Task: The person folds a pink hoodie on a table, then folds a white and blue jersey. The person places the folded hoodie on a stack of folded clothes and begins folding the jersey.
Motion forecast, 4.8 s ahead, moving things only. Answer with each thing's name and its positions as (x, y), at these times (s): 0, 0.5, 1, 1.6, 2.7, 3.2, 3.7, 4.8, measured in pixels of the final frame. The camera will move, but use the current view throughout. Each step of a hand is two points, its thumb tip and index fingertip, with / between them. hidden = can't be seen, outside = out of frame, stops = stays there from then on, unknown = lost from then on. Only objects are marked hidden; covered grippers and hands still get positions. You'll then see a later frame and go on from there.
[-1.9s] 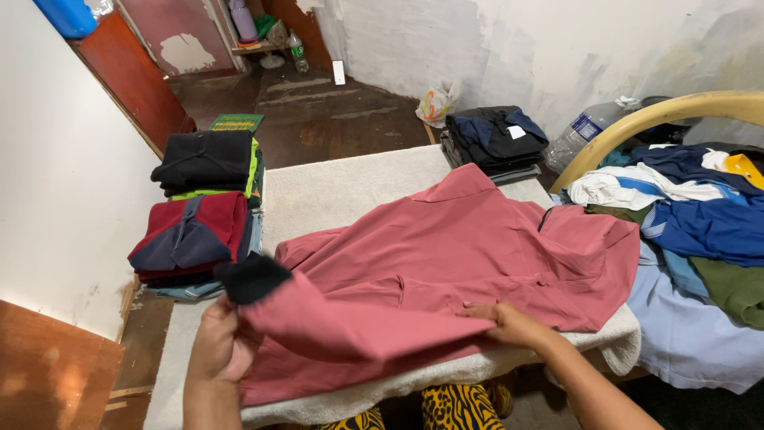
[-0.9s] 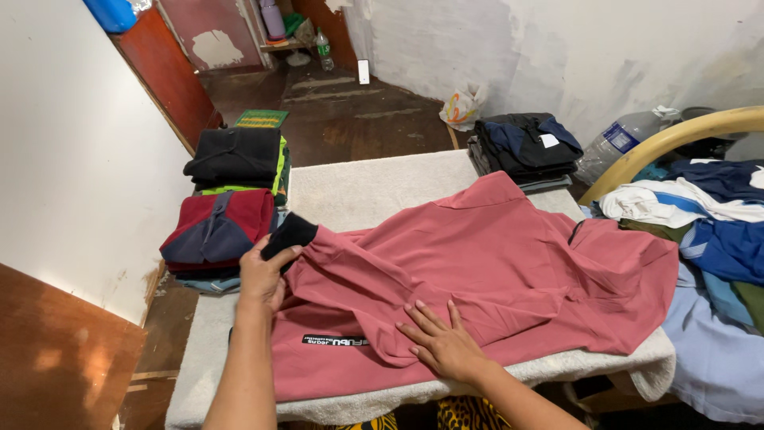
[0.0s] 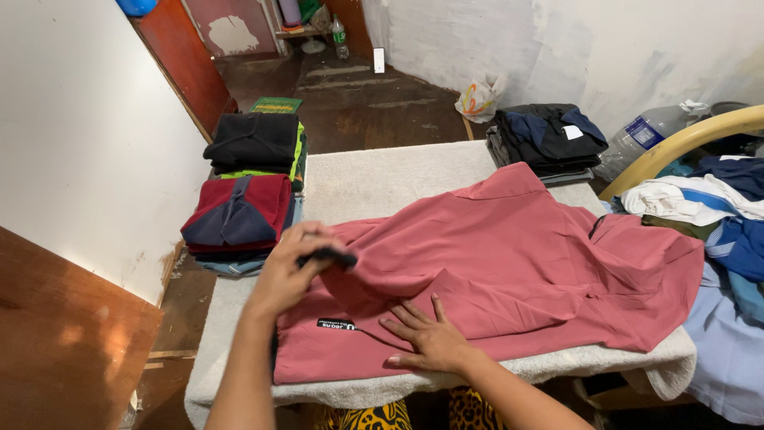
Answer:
pink hoodie with black cuffs: (477, 275) (476, 275) (471, 277) (476, 276) (460, 272) (475, 287) (481, 285) (479, 297)
left hand: (325, 264)/(337, 248) (269, 350)/(281, 334) (297, 311)/(291, 296) (382, 338)/(365, 299) (268, 304)/(250, 316) (286, 307)/(255, 302) (315, 277)/(308, 281) (293, 264)/(272, 262)
right hand: (391, 366)/(386, 320) (407, 360)/(408, 316) (442, 340)/(447, 315) (451, 341)/(454, 298) (579, 253)/(588, 253) (580, 266)/(603, 248) (523, 199)/(541, 188) (538, 221)/(535, 220)

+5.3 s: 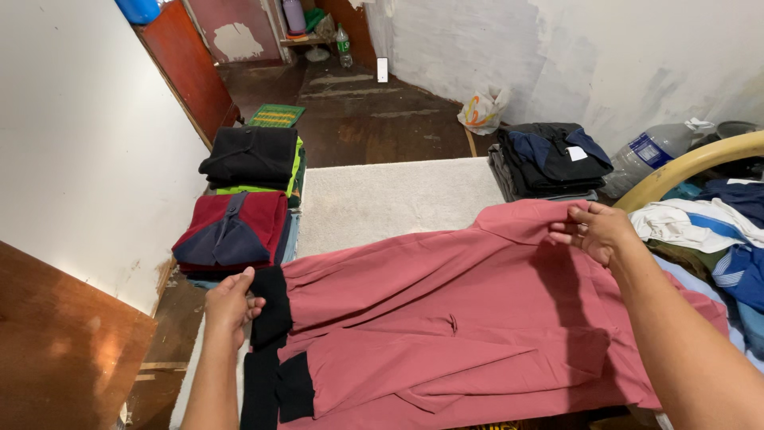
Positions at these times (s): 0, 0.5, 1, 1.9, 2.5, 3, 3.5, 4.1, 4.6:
pink hoodie with black cuffs: (483, 322) (481, 327) (484, 329) (478, 328) (484, 359) (482, 356) (462, 326) (453, 312) (452, 311)
left hand: (253, 272)/(256, 279) (269, 292)/(264, 300) (271, 298)/(259, 279) (248, 316)/(250, 290) (245, 375)/(249, 367) (275, 340)/(248, 349) (258, 324)/(225, 306) (388, 377)/(390, 328) (392, 319)/(380, 317)
right hand: (573, 205)/(570, 207) (564, 242)/(570, 257) (582, 209)/(579, 207) (605, 207)/(600, 202) (638, 344)/(641, 350) (610, 294)/(607, 286) (602, 246)/(595, 255) (552, 232)/(556, 232) (542, 213)/(538, 209)

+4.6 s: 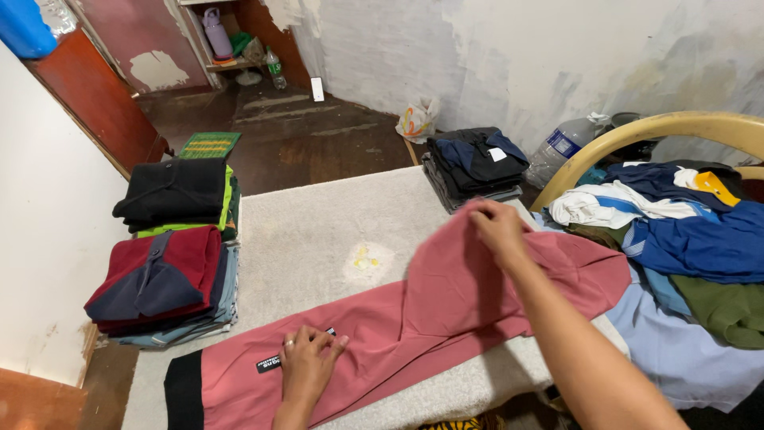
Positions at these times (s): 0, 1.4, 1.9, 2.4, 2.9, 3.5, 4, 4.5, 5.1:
pink hoodie with black cuffs: (403, 325) (403, 321) (407, 318) (410, 316) (407, 312) (415, 300) stops
left hand: (345, 345)/(333, 345) (343, 345)/(333, 344) (350, 333)/(341, 332) (416, 352)/(412, 337) (395, 299)/(390, 292) (362, 228)/(351, 187) (369, 240)/(335, 203) (357, 231)/(360, 243) (351, 158)/(356, 154)
right hand: (474, 216)/(471, 213) (505, 242)/(506, 241) (461, 254)/(462, 244) (478, 261)/(482, 262) (431, 314)/(426, 298) (418, 328)/(416, 294) (412, 326)/(419, 278) (418, 318)/(427, 277) (419, 320)/(428, 279)

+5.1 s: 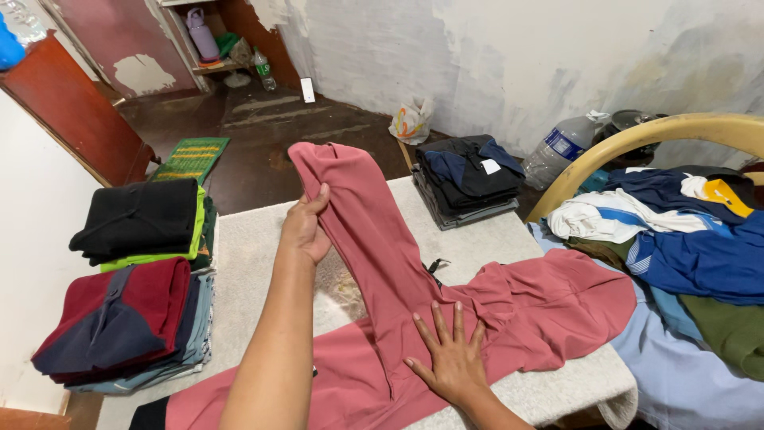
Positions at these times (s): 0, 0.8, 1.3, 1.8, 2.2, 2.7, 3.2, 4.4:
pink hoodie with black cuffs: (400, 339) (397, 387) outside outside outside outside (399, 427) (401, 393)
left hand: (324, 186)/(332, 178) (229, 318)/(204, 273) (286, 372)/(250, 333) (289, 397)/(262, 392) outside/(275, 371) (319, 400)/(283, 382) outside outside/(298, 388)
right hand: (408, 360)/(417, 312) (406, 369)/(418, 324) (390, 332)/(392, 315) (344, 338)/(346, 334) (336, 330)/(338, 319) (442, 344)/(430, 315) (491, 419)/(473, 410) (347, 425)/(334, 394)

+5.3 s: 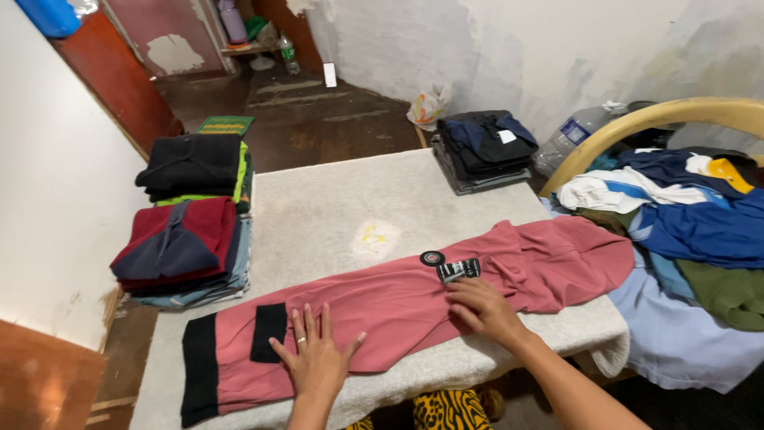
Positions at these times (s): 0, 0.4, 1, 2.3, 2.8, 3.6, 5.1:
pink hoodie with black cuffs: (408, 306) (403, 298) (420, 293) (438, 287) (399, 295) (384, 303) (380, 324)
left hand: (360, 342)/(325, 309) (467, 351)/(459, 292) (569, 272)/(550, 218) (552, 293)/(542, 254) (446, 266)/(425, 258) (383, 283)/(371, 268) (195, 382)/(212, 387)
right hand: (454, 308)/(449, 293) (601, 284)/(609, 280) (562, 244)/(567, 231) (585, 212)/(586, 207) (451, 289)/(451, 276) (451, 263)/(461, 251) (379, 346)/(372, 303)

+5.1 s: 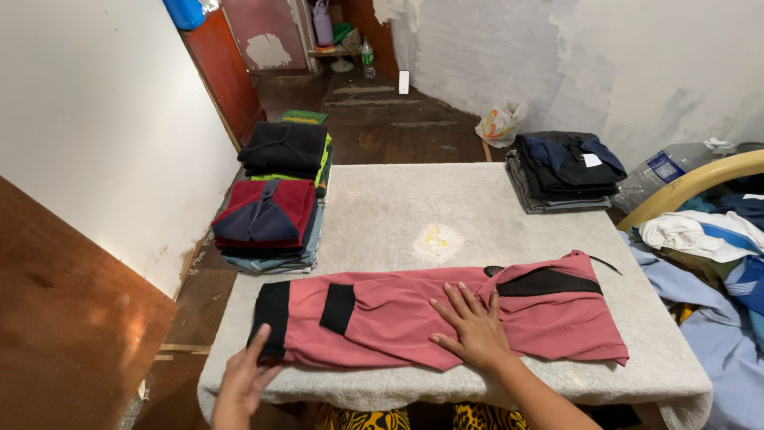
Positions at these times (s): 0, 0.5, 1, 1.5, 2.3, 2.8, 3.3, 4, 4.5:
pink hoodie with black cuffs: (436, 318) (434, 315) (404, 320) (361, 326) (378, 314) (451, 318) (452, 317) (449, 314) (427, 311)
left hand: (262, 334)/(271, 344) (342, 316)/(338, 317) (306, 327)/(290, 320) (276, 334)/(248, 325) (332, 307)/(316, 312) (464, 334)/(487, 298) (459, 323)/(458, 287) (381, 295)/(356, 283) (374, 284)/(365, 259)
right hand: (432, 338)/(431, 296) (435, 337)/(434, 296) (408, 348)/(413, 309) (353, 344)/(354, 304) (425, 297)/(421, 285) (546, 281)/(508, 289) (522, 289)/(517, 284) (454, 297)/(457, 268) (424, 310)/(432, 272)

